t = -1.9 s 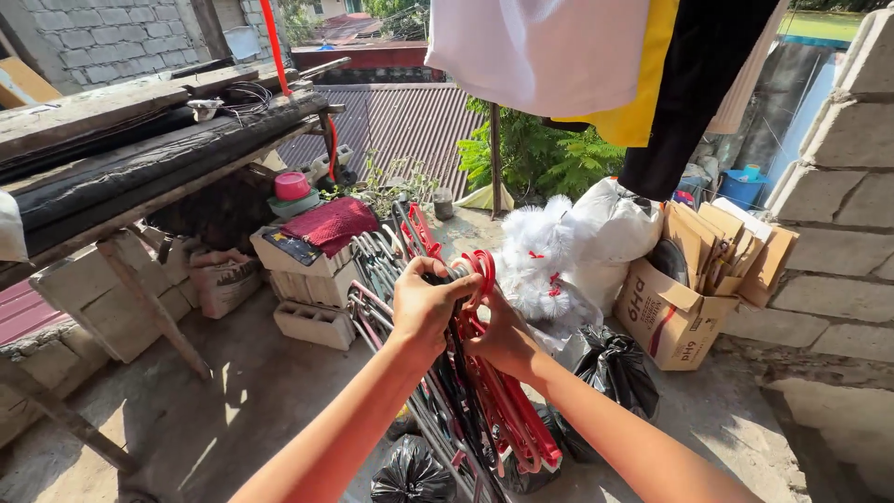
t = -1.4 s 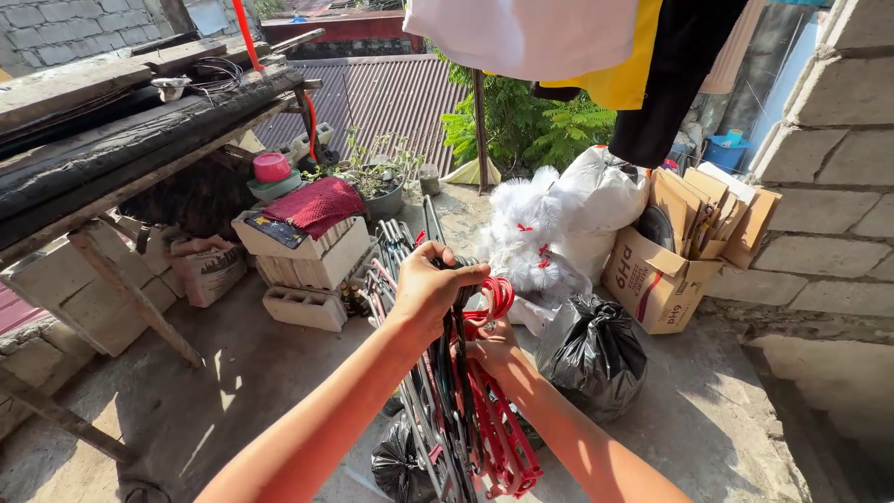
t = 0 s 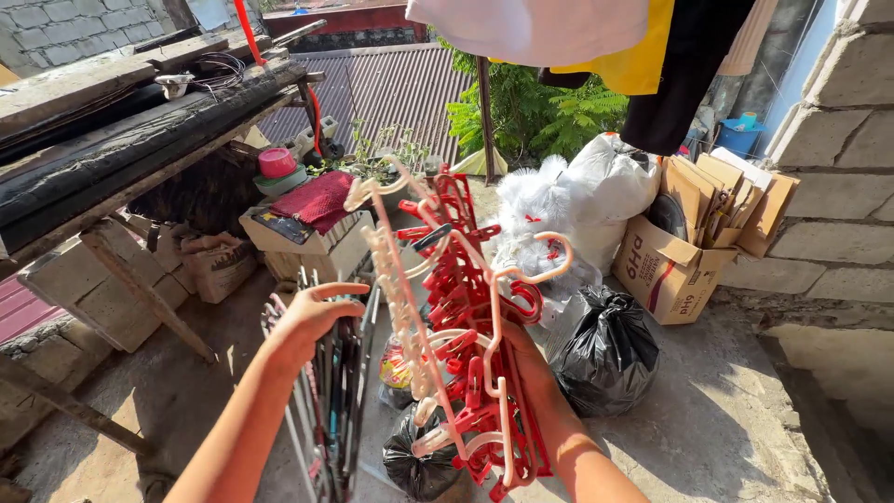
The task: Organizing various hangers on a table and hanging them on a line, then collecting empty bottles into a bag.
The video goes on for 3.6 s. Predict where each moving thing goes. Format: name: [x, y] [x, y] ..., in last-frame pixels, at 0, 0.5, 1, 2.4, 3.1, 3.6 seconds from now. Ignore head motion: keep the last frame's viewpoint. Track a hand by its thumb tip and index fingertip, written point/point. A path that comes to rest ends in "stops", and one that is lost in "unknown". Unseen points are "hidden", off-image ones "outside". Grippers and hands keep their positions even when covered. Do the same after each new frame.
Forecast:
bunch of red and pink clip hangers: [461, 328] [457, 371] [449, 382] [396, 319] [378, 326] [350, 355]
bunch of black hangers: [328, 391] [392, 420] [401, 444] [495, 424] [447, 424] [389, 428]
left hand: [357, 307]/[363, 290] [396, 326]/[407, 327] [413, 337]/[409, 351] [389, 337]/[408, 338] [352, 382]/[371, 380] [336, 344]/[352, 340]
right hand: [498, 318]/[478, 317] [458, 326]/[461, 340] [454, 335]/[451, 340] [413, 308]/[442, 295] [412, 305]/[431, 282] [413, 356]/[429, 331]

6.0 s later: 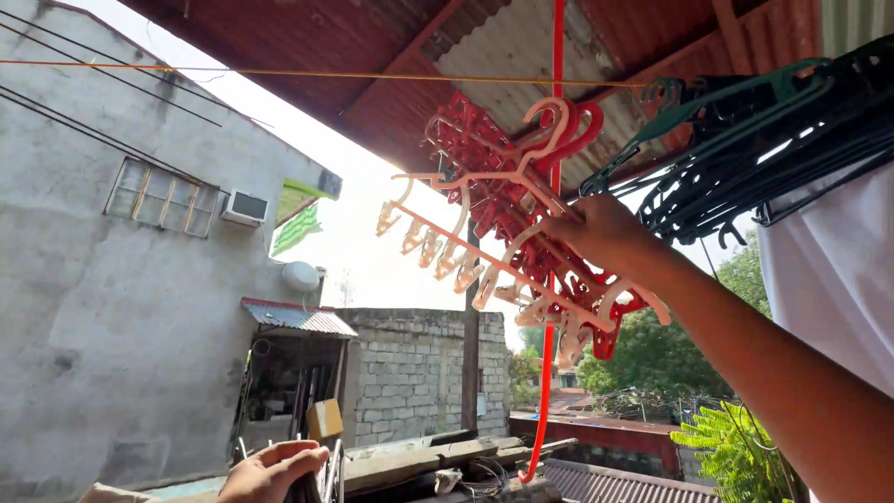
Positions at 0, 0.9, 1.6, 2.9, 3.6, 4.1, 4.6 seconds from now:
bunch of red and pink clip hangers: [514, 224] [585, 172] [597, 165] [671, 157] stops
bunch of black hangers: [314, 483] [467, 362] [448, 341] [462, 448] [537, 446] [538, 378] [486, 308]
left hand: [325, 438]/[323, 436] [433, 340]/[442, 326] [436, 307]/[433, 313] [472, 316]/[452, 319] [559, 381]/[540, 305] [510, 272]/[488, 260] [494, 214]/[474, 184]
right hand: [547, 230]/[561, 242] [590, 155]/[600, 155] [602, 142]/[629, 139] [449, 448]/[479, 379] [559, 435]/[575, 396] [587, 422]/[593, 352] [541, 311]/[582, 297]

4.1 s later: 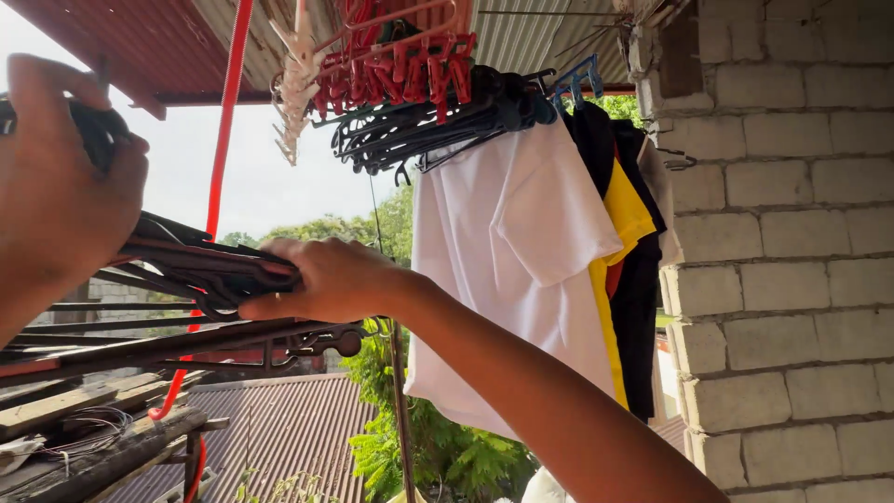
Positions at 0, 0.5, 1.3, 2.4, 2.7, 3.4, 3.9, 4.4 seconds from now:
bunch of black hangers: [168, 286] [68, 177] outside [247, 33] hidden hidden hidden hidden
left hand: [138, 138]/[88, 106] [109, 31]/outside outside outside unknown
right hand: [238, 335]/[259, 260] [187, 201]/[251, 191] [257, 13]/[270, 13] [61, 27]/outside unknown

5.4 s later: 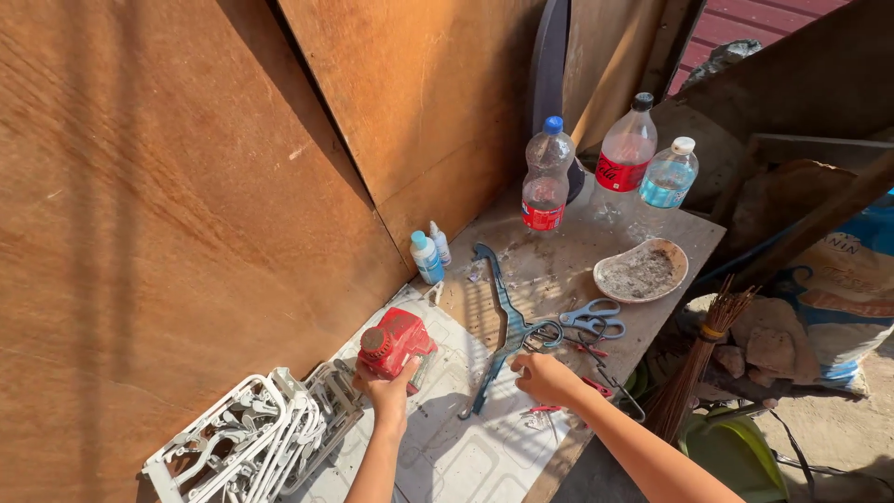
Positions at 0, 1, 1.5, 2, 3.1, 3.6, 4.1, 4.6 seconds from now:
red motor oil bottle: [395, 344] [417, 311] [430, 290] [418, 329] outside hidden hidden hidden
blue-capped Royal soda bottle: [546, 179] [546, 179] [553, 192] [399, 444] outside hidden hidden hidden
black-capped cola bottle: [623, 159] [623, 159] [623, 159] [553, 231] outside hidden hidden hidden
clear water bottle with blue label: [664, 189] [664, 189] [725, 153] [632, 198] outside hidden hidden hidden
left hand: [419, 362]/[369, 347] [566, 152]/[540, 122] [536, 139]/[530, 130] [399, 321]/[351, 308] outside unknown
right hand: [520, 383]/[516, 369] [659, 156]/[672, 120] [623, 119]/[638, 87] [519, 215]/[502, 195] outside unknown

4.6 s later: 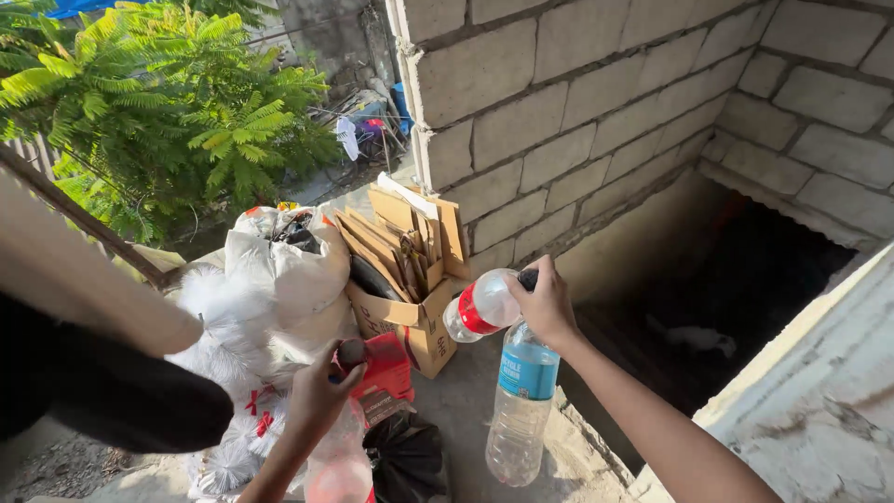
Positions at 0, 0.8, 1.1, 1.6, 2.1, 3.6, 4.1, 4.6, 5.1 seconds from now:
red motor oil bottle: [381, 369] [366, 229] [353, 222] [356, 210] [362, 209] [341, 209] [341, 210] [379, 189] [412, 207]
blue-capped Royal soda bottle: [339, 461] [360, 259] [348, 251] [349, 239] [353, 238] [338, 225] [331, 221] [345, 212] [386, 244]
black-capped cola bottle: [483, 306] [410, 271] [412, 269] [417, 267] hidden [428, 304] stops
clear water bottle with blue label: [522, 402] [452, 297] [434, 293] [453, 276] [440, 301] [391, 260] [392, 276] hidden hidden
left hand: [361, 367]/[347, 346] [347, 212]/[333, 210] [335, 206]/[323, 205] [336, 190]/[324, 189] [344, 184]/[331, 185] [321, 188]/[311, 190] [323, 188]/[309, 193] [328, 166]/[330, 181] [378, 182]/[377, 198]
right hand: [505, 279]/[529, 273] [401, 252]/[407, 243] [389, 248]/[393, 241] [408, 237]/[415, 233] [398, 272]/[398, 265] [361, 228]/[360, 219] [377, 258]/[376, 247] [409, 158]/[398, 167] [417, 213]/[425, 189]

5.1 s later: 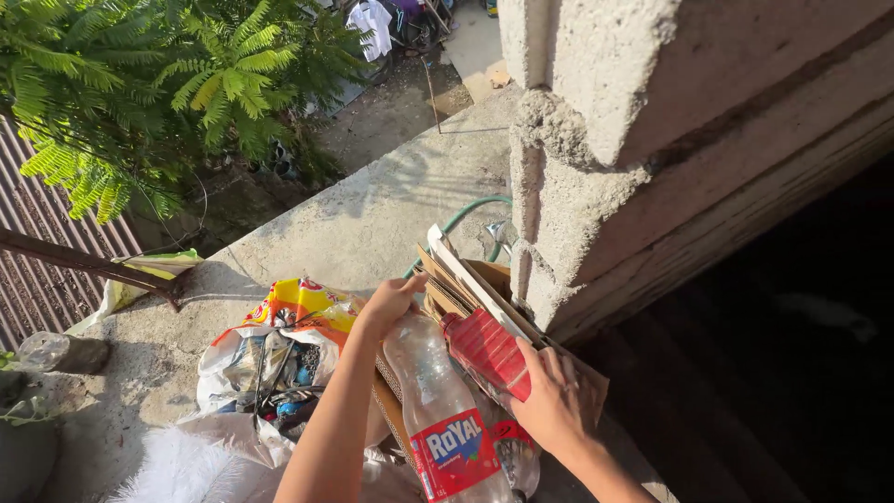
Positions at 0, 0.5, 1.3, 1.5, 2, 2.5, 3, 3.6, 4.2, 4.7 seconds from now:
red motor oil bottle: [492, 355] [480, 348] [470, 339] [470, 339] [470, 339] hidden hidden hidden hidden hidden
blue-capped Royal soda bottle: [444, 416] [463, 416] [465, 436] [465, 436] [465, 436] hidden hidden hidden hidden hidden
left hand: [423, 276]/[422, 293] [466, 367]/[433, 335] [419, 400]/[417, 384] outside/[364, 482] outside unknown
right hand: [506, 397]/[520, 334] [489, 394]/[512, 338] [474, 420]/[474, 414] outside outside unknown

